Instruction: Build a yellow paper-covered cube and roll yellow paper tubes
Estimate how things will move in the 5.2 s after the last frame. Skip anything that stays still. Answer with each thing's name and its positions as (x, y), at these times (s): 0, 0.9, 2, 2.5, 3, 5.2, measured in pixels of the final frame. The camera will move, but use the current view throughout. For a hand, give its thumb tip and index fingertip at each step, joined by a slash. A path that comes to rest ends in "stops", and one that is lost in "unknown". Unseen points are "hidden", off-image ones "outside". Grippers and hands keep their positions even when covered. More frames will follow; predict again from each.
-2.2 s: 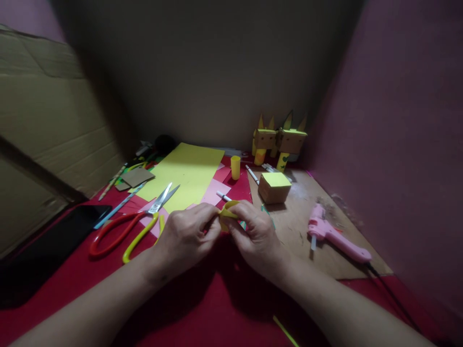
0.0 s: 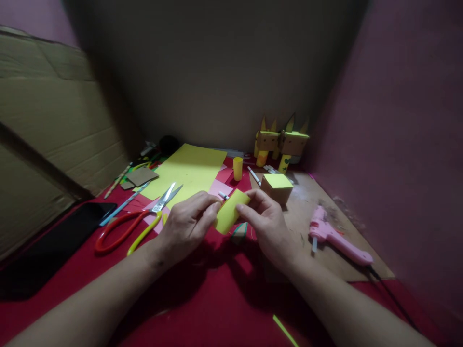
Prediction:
curled yellow paper strip: (231, 211) (250, 184) (307, 172) stops
yellow paper tube: (238, 168) (238, 168) (232, 168) (320, 175) (315, 179) (315, 179)
red and yellow scissors: (144, 220) (144, 220) (144, 220) (155, 223) (141, 225) hidden
left hand: (217, 206)/(223, 210) (218, 210)/(223, 199) (183, 184)/(189, 183) (154, 217)/(153, 215) (137, 222)/(134, 215) unknown
right hand: (234, 205)/(239, 205) (259, 184)/(260, 194) (238, 170)/(232, 166) (326, 169)/(318, 169) (217, 184)/(217, 181) (205, 176)/(212, 175)

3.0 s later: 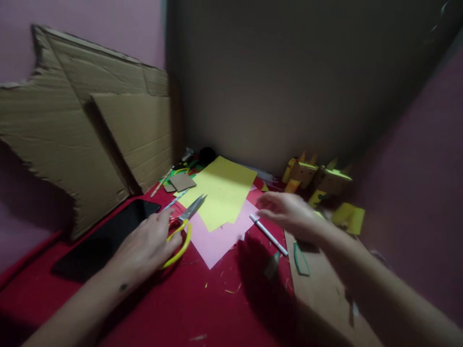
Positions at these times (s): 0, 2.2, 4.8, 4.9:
red and yellow scissors: (178, 229) hidden (169, 223) (169, 223)
large yellow paper sheet: (223, 188) (219, 188) (234, 244) (234, 242)
right hand: (259, 209)/(258, 205) (237, 192)/(242, 191) (270, 310)/(256, 313) (268, 308)/(256, 310)

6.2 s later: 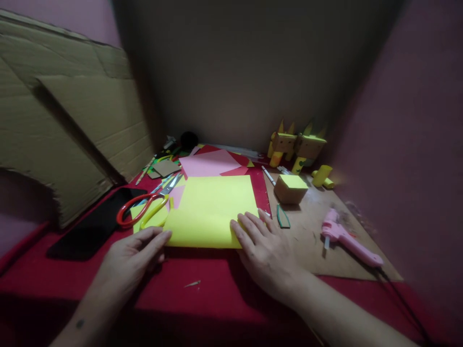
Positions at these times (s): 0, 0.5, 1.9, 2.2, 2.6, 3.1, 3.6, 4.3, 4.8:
large yellow paper sheet: (213, 212) (215, 215) (223, 207) (223, 208) (223, 208) (223, 209) (222, 212) stops
left hand: (174, 232)/(170, 236) (173, 251)/(170, 243) unknown
right hand: (243, 242)/(233, 224) (262, 240)/(252, 205) (257, 219)/(250, 214) (256, 219)/(250, 214) (257, 223)/(252, 218) (258, 226)/(257, 217) (261, 230)/(259, 208) (262, 234)/(259, 210) (262, 235)/(258, 208)

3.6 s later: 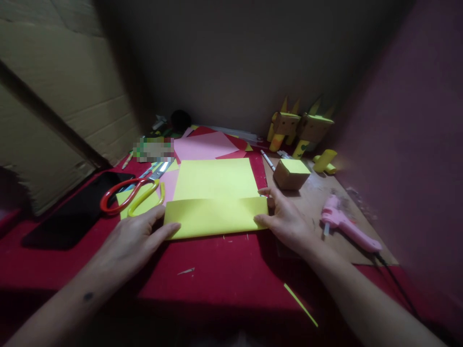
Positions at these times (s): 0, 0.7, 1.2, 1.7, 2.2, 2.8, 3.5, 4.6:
left hand: (178, 222)/(163, 231) (179, 227)/(158, 238) (181, 227)/(161, 236) (179, 229)/(162, 237) (178, 227)/(162, 238) (173, 230)/(161, 229) (173, 227)/(167, 203) (181, 245)/(208, 233)
right hand: (258, 216)/(256, 194) (259, 220)/(256, 197) (259, 221)/(255, 194) (261, 220)/(259, 197) (262, 217)/(260, 199) (260, 213)/(260, 195) (260, 217)/(258, 196) (243, 230)/(229, 223)

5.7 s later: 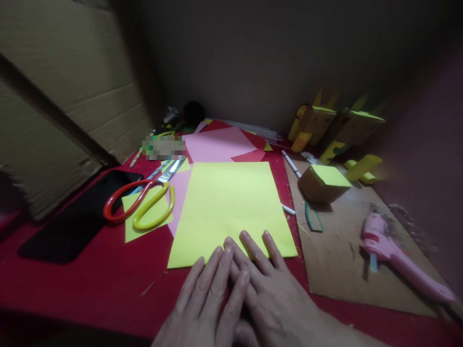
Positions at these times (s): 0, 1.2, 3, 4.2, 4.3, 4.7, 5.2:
large yellow paper sheet: (231, 210) (229, 211) (234, 212) (246, 198) (251, 201) (249, 183) (252, 185)
left hand: (229, 308)/(247, 272) (241, 343)/(227, 266) (166, 288)/(154, 240) (195, 249)/(184, 210) (204, 249)/(195, 211) (203, 247)/(198, 198) (202, 232)/(201, 204)
right hand: (225, 327)/(217, 254) (250, 320)/(250, 248) (292, 285)/(286, 242) (311, 253)/(295, 213) (308, 247)/(290, 211) (304, 235)/(282, 206) (308, 253)/(290, 213)

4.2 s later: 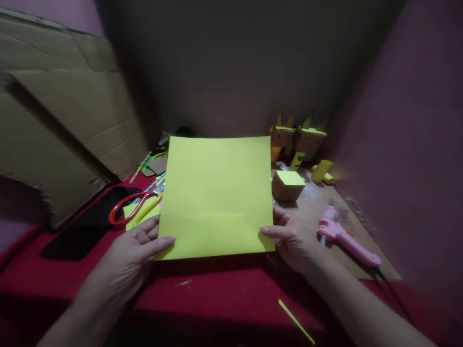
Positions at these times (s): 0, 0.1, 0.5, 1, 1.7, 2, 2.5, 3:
large yellow paper sheet: (218, 198) (221, 199) (218, 187) (220, 188) (209, 172) (205, 177) (216, 184) (222, 188)
left hand: (179, 236)/(173, 213) (185, 235)/(181, 212) (184, 232)/(183, 201) (184, 222)/(185, 205) (190, 201)/(187, 194) (191, 203)/(187, 190) (208, 208)/(204, 194) (227, 240)/(224, 239)
right hand: (260, 231)/(255, 207) (259, 227)/(251, 206) (255, 219)/(246, 202) (259, 231)/(250, 206) (254, 198)/(247, 193) (256, 195)/(253, 190) (247, 204)/(247, 186) (256, 193)/(248, 188)

